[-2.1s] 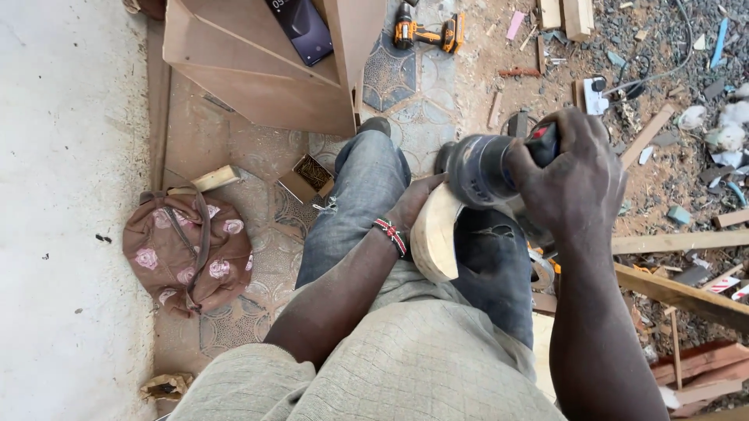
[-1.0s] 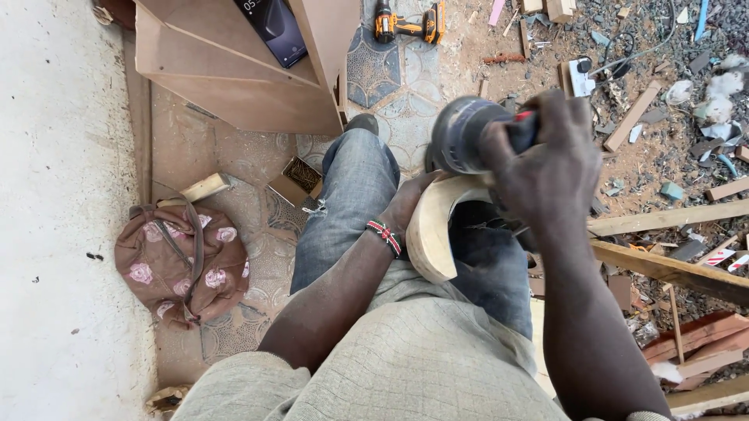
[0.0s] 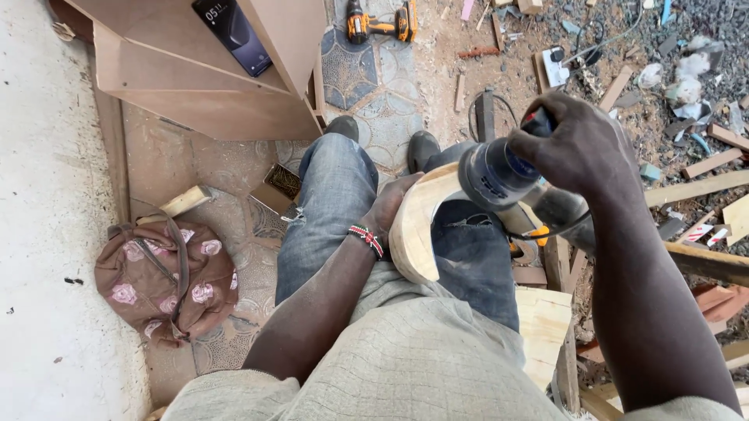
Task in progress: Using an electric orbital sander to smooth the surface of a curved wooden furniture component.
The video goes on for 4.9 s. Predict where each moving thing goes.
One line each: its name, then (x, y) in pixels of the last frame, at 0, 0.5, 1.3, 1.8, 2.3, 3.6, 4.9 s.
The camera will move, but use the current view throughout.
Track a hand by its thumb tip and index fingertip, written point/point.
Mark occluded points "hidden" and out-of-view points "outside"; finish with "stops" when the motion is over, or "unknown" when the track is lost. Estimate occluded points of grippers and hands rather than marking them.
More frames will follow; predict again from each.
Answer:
blue and grey orbital sander: (506, 167) (495, 156) (479, 160) (472, 167) (458, 175) (437, 198) (424, 214)
curved C-shaped wooden piece: (431, 191) (430, 193) (424, 202) (421, 206) (416, 212) (404, 233) (406, 252)
right hand: (517, 137)/(533, 120) (500, 121)/(513, 111) (485, 127)/(491, 103) (471, 139)/(482, 113) (462, 148)/(470, 127) (450, 180)/(456, 153) (439, 202)/(447, 175)

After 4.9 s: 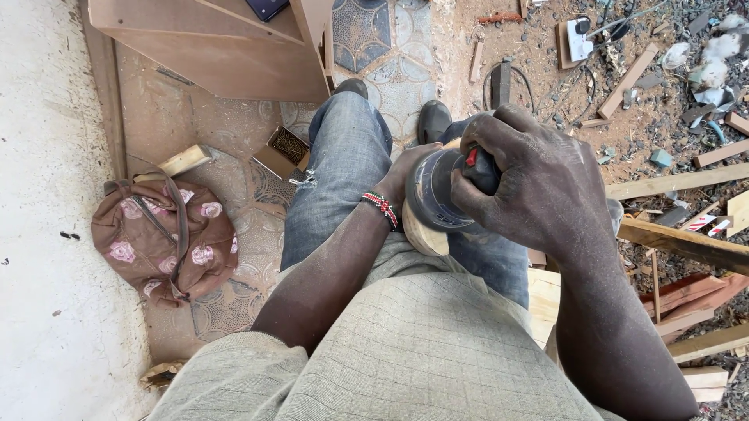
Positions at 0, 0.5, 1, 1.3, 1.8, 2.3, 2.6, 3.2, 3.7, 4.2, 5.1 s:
blue and grey orbital sander: (445, 187) (443, 189) (445, 202) (447, 200) (444, 210) (487, 146) (525, 154) (482, 173) (572, 150) (511, 122) (485, 133)
curved C-shaped wooden piece: (414, 227) (412, 228) (449, 152) (448, 150) (445, 157) (429, 175) (442, 163) (435, 136) (442, 149) (434, 162) (423, 188)
left hand: (439, 143)/(444, 155) (436, 143)/(439, 156) (433, 140)/(443, 146) (433, 140)/(444, 147) (432, 142)/(445, 144) (434, 145)/(445, 154) (434, 145)/(445, 151) (430, 143)/(442, 152) (404, 142)/(416, 148) (396, 146)/(407, 153) (396, 150)/(408, 155)
right hand: (463, 176)/(473, 146) (464, 182)/(475, 160) (463, 205)/(479, 179) (469, 204)/(483, 177) (464, 211)/(476, 188) (512, 115)/(536, 98) (554, 128)/(581, 116) (505, 155)/(524, 145) (608, 140)/(633, 131) (533, 109)/(552, 86) (513, 112)/(519, 97)

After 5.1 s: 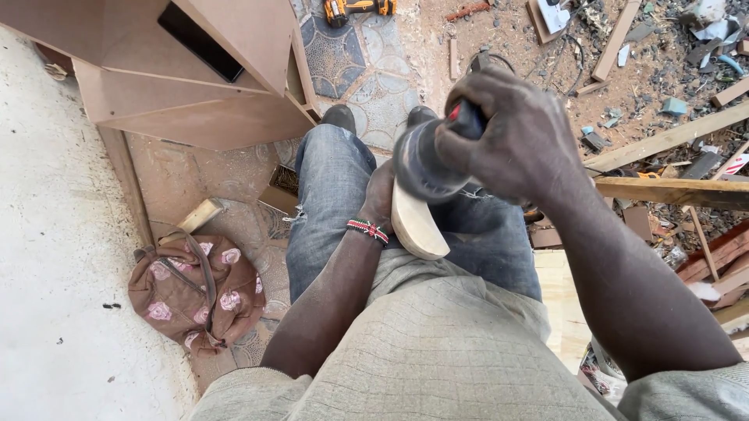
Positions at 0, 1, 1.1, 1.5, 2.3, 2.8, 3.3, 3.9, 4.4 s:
blue and grey orbital sander: (432, 156) (461, 133) (441, 144) (502, 118) (588, 130) (528, 115) (488, 110) (465, 120) (481, 123)
curved C-shaped wooden piece: (408, 207) (416, 185) (413, 194) (420, 180) (439, 181) (437, 195) (444, 211) stops
left hand: (372, 178)/(387, 179) (400, 168)/(416, 167) (401, 168)/(417, 168) (402, 167)/(417, 166) (462, 141)/(452, 153) (408, 147)/(449, 160) (421, 167)/(440, 175) stops
right hand: (451, 131)/(455, 114) (470, 85)/(493, 66) (449, 104)/(474, 76) (511, 72)/(537, 47) (608, 100)/(626, 83) (538, 82)/(546, 59) (488, 67)/(506, 33) (463, 79)/(469, 62) (478, 81)/(487, 60)

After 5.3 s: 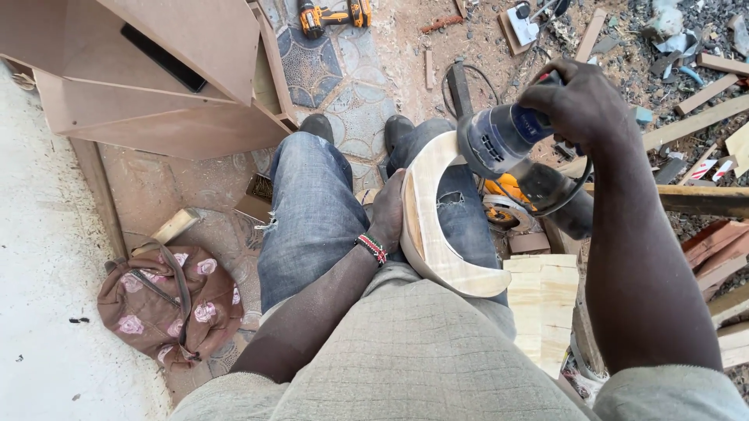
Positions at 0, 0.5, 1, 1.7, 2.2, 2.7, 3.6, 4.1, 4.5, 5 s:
blue and grey orbital sander: (510, 132) (481, 146) (493, 141) (486, 138) (493, 136) (467, 161) (445, 175) (545, 208) (566, 189) (477, 167)
curved C-shaped wooden piece: (420, 215) (419, 215) (415, 213) (413, 214) (413, 213) (414, 217) (417, 229) (414, 218) (411, 216) (398, 230)
left hand: (400, 174)/(417, 177) (398, 174)/(416, 179) (399, 173)/(413, 175) (398, 173)/(412, 175) (397, 174)/(412, 179) (396, 174)/(408, 178) (402, 172)/(414, 174) (411, 156)/(408, 158) (419, 160)/(421, 169) (398, 163)/(415, 173)
right hand: (524, 100)/(537, 97) (501, 119)/(514, 111) (516, 123)/(533, 119) (512, 122)/(527, 114) (518, 113)/(533, 105) (482, 141)/(493, 133) (459, 154)/(466, 138) (571, 199)/(582, 179) (589, 192)/(614, 176) (497, 174)/(513, 148)

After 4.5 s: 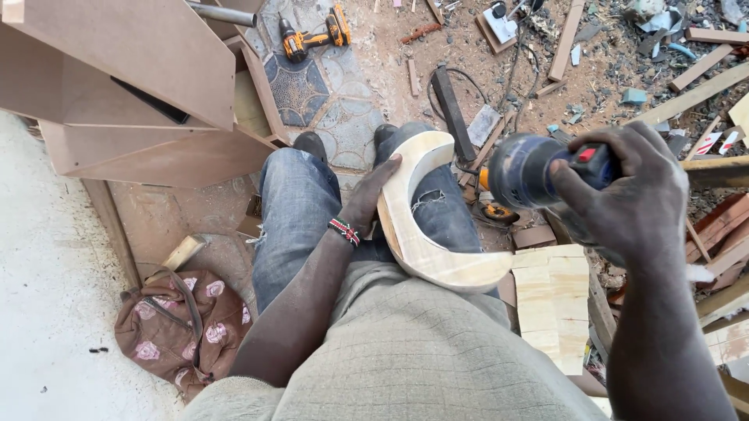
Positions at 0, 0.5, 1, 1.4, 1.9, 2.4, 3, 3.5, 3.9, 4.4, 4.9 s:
blue and grey orbital sander: (536, 171) (440, 159) (432, 163) (450, 149) (451, 151) (445, 171) (460, 149) (459, 160) (471, 151) (472, 150) (473, 164)
curved C-shaped wooden piece: (397, 216) (387, 232) (400, 241) (411, 240) (412, 241) (411, 242) (418, 241) (417, 243) (416, 238) (420, 233) (417, 240)
left hand: (395, 161)/(403, 171) (377, 166)/(399, 175) (381, 172)/(405, 178) (392, 177)/(403, 183) (394, 178)/(403, 178) (391, 180)/(402, 179) (399, 181)/(411, 181) stops
right hand: (558, 171)/(580, 152) (459, 163)/(472, 137) (446, 162)/(457, 139) (465, 142)/(479, 121) (467, 144)/(484, 123) (462, 160)/(478, 138) (473, 136)/(491, 118) (477, 148)/(492, 135) (490, 139)/(504, 130) (499, 140)/(513, 132) (498, 150)/(511, 142)

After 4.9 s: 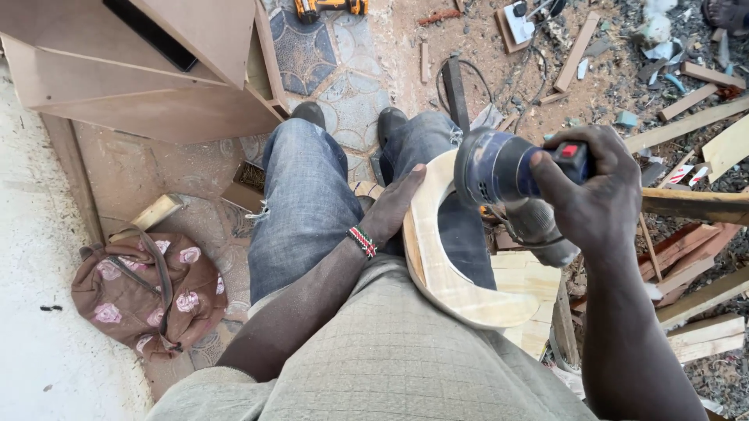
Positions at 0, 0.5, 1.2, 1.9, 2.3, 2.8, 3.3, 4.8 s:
blue and grey orbital sander: (508, 168) (485, 198) (515, 220) (471, 231) (465, 208) (457, 193) (482, 159) (480, 196)
curved C-shaped wooden piece: (425, 234) (419, 236) (398, 220) (403, 238) (407, 241) (409, 239) (404, 224) (405, 226)
left hand: (420, 171)/(428, 172) (416, 167)/(420, 172) (392, 156)/(411, 166) (402, 165)/(414, 164) (409, 166)/(416, 168) (409, 163)/(418, 166) (414, 162)/(422, 170) (409, 155)/(431, 175)
right hand: (538, 160)/(553, 154) (513, 195)/(522, 181) (552, 216)/(560, 196) (493, 240)/(500, 213) (491, 220)/(503, 187) (479, 200)/(490, 166) (488, 156)/(506, 135) (486, 172)/(500, 154)

